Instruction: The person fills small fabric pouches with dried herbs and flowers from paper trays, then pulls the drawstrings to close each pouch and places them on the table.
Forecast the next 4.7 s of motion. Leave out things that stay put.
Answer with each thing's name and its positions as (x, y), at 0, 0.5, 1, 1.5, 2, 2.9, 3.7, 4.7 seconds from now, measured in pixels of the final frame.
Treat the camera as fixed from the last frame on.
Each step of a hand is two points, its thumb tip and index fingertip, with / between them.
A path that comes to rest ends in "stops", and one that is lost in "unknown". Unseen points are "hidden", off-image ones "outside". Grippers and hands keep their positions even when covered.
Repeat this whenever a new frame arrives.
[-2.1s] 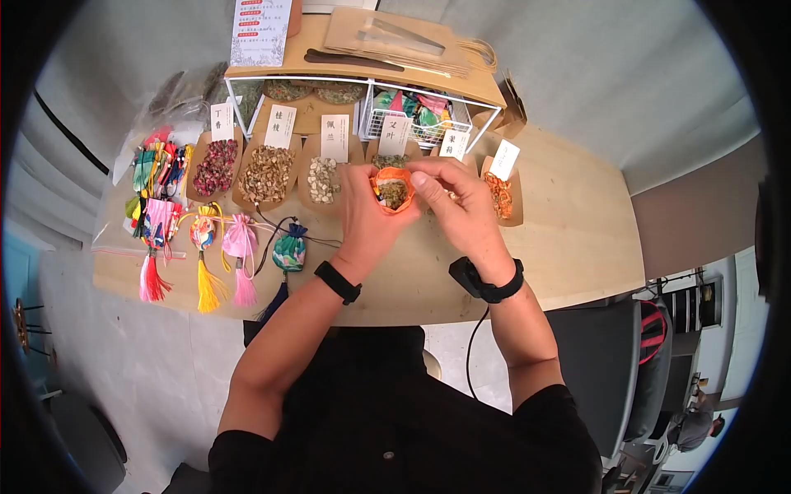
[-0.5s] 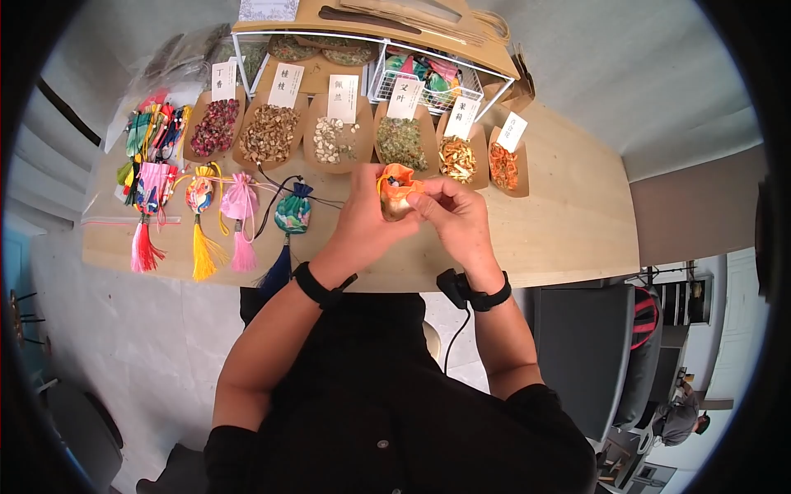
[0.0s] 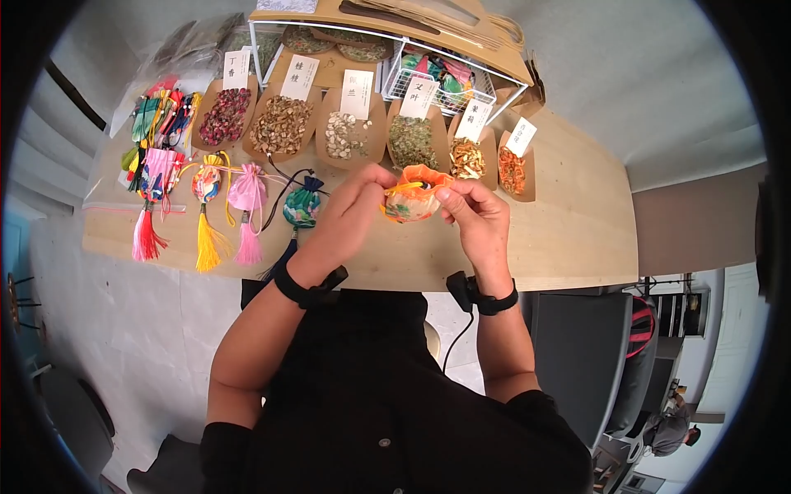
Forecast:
orange floral pouch with yellow tassel: (412, 196) (417, 200) (421, 200) (415, 213) (384, 313) (365, 206) (359, 193) (359, 193)
pink and blue patterned pouch with pink tassel: (158, 173) (158, 173) (158, 173) (158, 173) (158, 173) (158, 173) (158, 173) (142, 183)
left hand: (379, 196)/(392, 187) (379, 198)/(381, 193) (389, 209)/(387, 208) (339, 199)/(333, 222) (306, 317)/(298, 322) (338, 193)/(329, 173) (234, 169)/(220, 155) (156, 200)/(122, 185)
right hand: (441, 192)/(441, 189) (447, 199)/(447, 191) (447, 210)/(449, 202) (480, 219)/(481, 218) (450, 304)/(452, 304) (417, 198)/(420, 195) (436, 209)/(440, 233) (392, 217)/(398, 238)

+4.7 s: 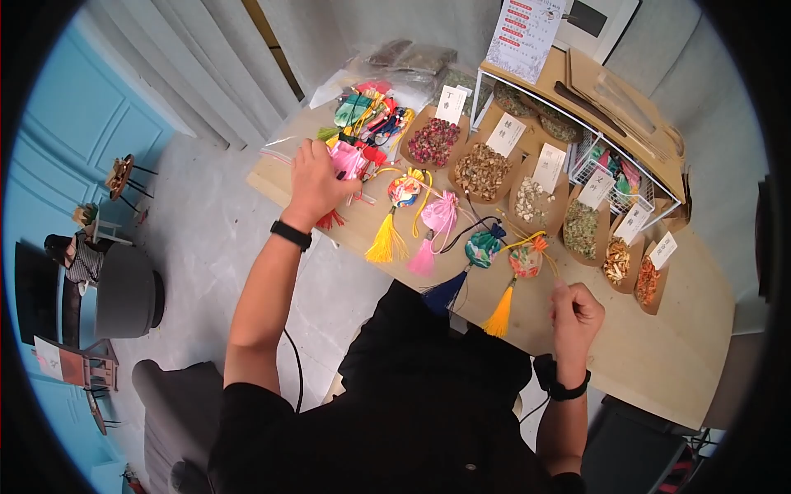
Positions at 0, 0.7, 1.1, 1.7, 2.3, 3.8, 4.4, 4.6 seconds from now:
pink and blue patterned pouch with pink tassel: (345, 162) (530, 278) (565, 309) (589, 307) (607, 291) (612, 274) (620, 267) (621, 269)
left hand: (353, 182)/(327, 154) (523, 300)/(518, 258) (553, 330)/(571, 280) (581, 330)/(602, 283) (600, 306)/(610, 270) (607, 289)/(611, 256) (610, 286)/(617, 248) (609, 290)/(618, 249)
right hand: (557, 285)/(554, 304) (547, 299)/(559, 283) (567, 323)/(572, 320) (594, 306)/(598, 315) (636, 286)/(642, 277) (626, 270)/(630, 257) (651, 272)/(653, 260) (649, 272)/(649, 265)

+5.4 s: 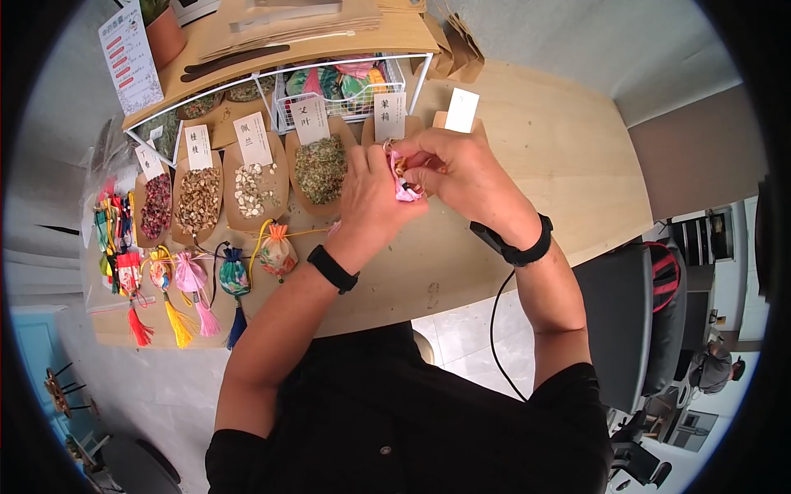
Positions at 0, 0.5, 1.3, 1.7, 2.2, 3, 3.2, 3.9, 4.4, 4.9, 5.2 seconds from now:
pink and blue patterned pouch with pink tassel: (403, 179) (385, 191) (371, 216) (382, 200) (396, 183) (359, 216) (360, 221) (383, 202) (365, 223) (351, 239) (355, 253)
left hand: (414, 196)/(385, 159) (409, 202)/(367, 164) (384, 235)/(351, 195) (392, 223)/(361, 186) (416, 204)/(376, 170) (381, 233)/(344, 200) (382, 233)/(343, 196) (401, 218)/(363, 183) (393, 237)/(337, 194) (324, 256)/(315, 238) (345, 265)/(331, 249)
right hand: (411, 172)/(398, 151) (413, 180)/(411, 165) (416, 175)/(410, 165) (412, 166)/(410, 155) (400, 175)/(397, 166) (413, 181)/(412, 169) (412, 174)/(412, 168) (388, 205)/(382, 194) (360, 261)/(367, 223) (379, 251)/(381, 232) (368, 261)/(364, 238)

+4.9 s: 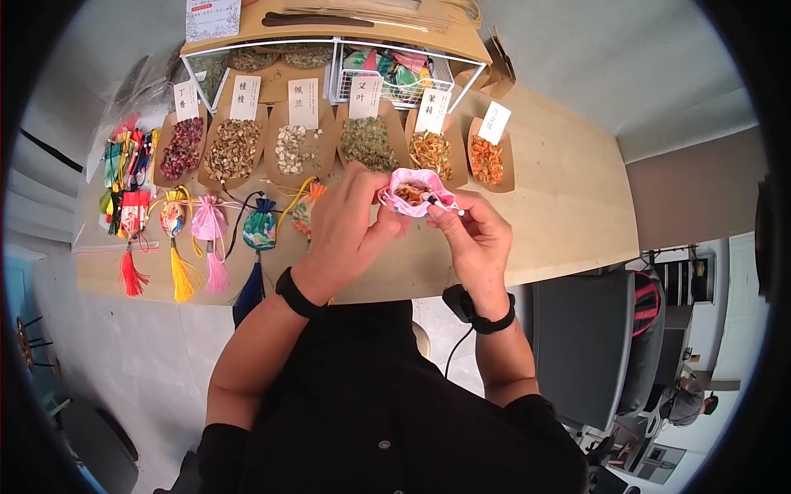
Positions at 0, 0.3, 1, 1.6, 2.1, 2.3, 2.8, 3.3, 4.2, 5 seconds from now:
pink and blue patterned pouch with pink tassel: (415, 195) (416, 209) (409, 215) (410, 214) (401, 209) (398, 216) (386, 217) (393, 220) (388, 306) (368, 221)
left hand: (387, 206)/(388, 186) (401, 220)/(397, 200) (390, 228)/(383, 209) (381, 221)/(373, 216) (354, 206)/(350, 216) (354, 199)/(353, 211) (344, 194)/(347, 210) (344, 203)/(340, 212) (307, 312)/(298, 321) (351, 241)/(341, 220)
right hand: (436, 212)/(438, 196) (427, 217)/(425, 197) (431, 218)/(425, 203) (436, 216)/(431, 202) (434, 223)/(431, 206) (425, 238)/(424, 211) (418, 241)/(409, 228) (427, 232)/(427, 233) (457, 295)/(461, 298) (433, 211)/(438, 198)

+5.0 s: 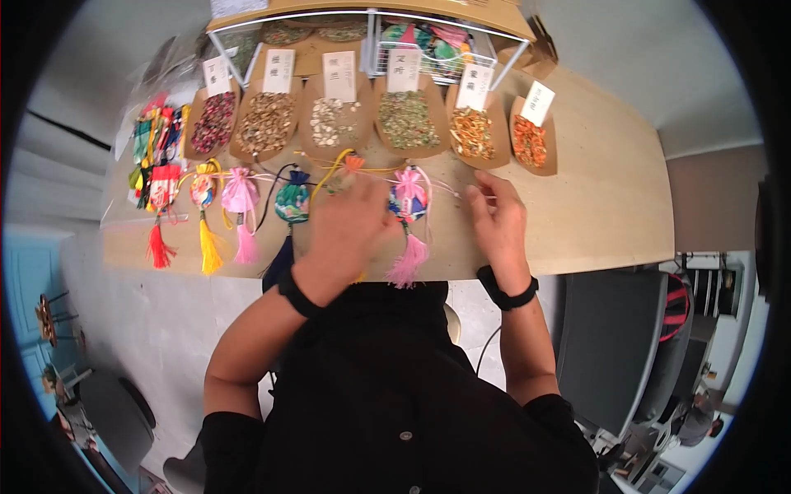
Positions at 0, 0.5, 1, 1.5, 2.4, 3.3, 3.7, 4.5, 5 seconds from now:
red and white pouch with red tassel: (163, 186) (163, 186) (158, 181) (155, 195) (443, 195) (515, 208) (524, 206) (540, 167) (531, 156)
left hand: (388, 216)/(377, 193) (212, 188)/(202, 188) (175, 188)/(143, 179) (155, 195)/(142, 200) (423, 194)/(417, 178) (501, 229)/(504, 175) (505, 221)/(511, 182) (533, 186)/(530, 151) (525, 173)/(523, 138)
right hand: (474, 190)/(480, 176) (433, 205)/(432, 188) (443, 203)/(442, 196) (424, 209)/(422, 206) (459, 221)/(472, 199) (518, 218)/(525, 206) (530, 221)/(537, 206) (530, 153)/(536, 135) (540, 146)/(540, 133)

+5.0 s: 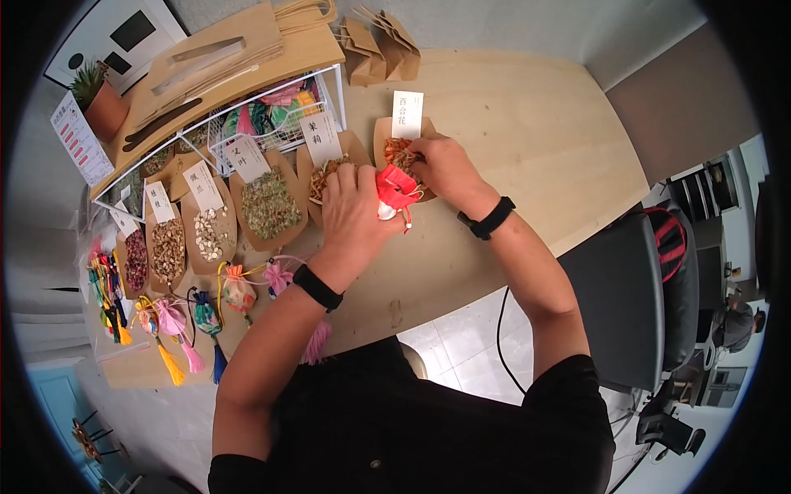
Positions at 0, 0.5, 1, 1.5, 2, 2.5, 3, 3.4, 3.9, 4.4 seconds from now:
red and white pouch with red tassel: (394, 191) (393, 161) (406, 163) (407, 161) (398, 157) (388, 164) (387, 171) (403, 170) (405, 170) (397, 162)
left hand: (395, 212)/(375, 177) (391, 189)/(370, 155) (399, 189)/(386, 154) (410, 187)/(389, 152) (405, 177)/(382, 141) (400, 180)/(376, 146) (391, 191)/(372, 156) (404, 192)/(385, 156) (407, 187)/(390, 153) (408, 177)/(384, 142)
right hand: (417, 165)/(413, 150) (428, 148)/(422, 134) (420, 155)/(414, 150) (422, 156)/(405, 143) (440, 158)/(434, 141) (418, 181)/(418, 163) (426, 163)/(421, 152) (429, 155)/(419, 145) (422, 167)/(405, 157) (415, 161)/(410, 157)

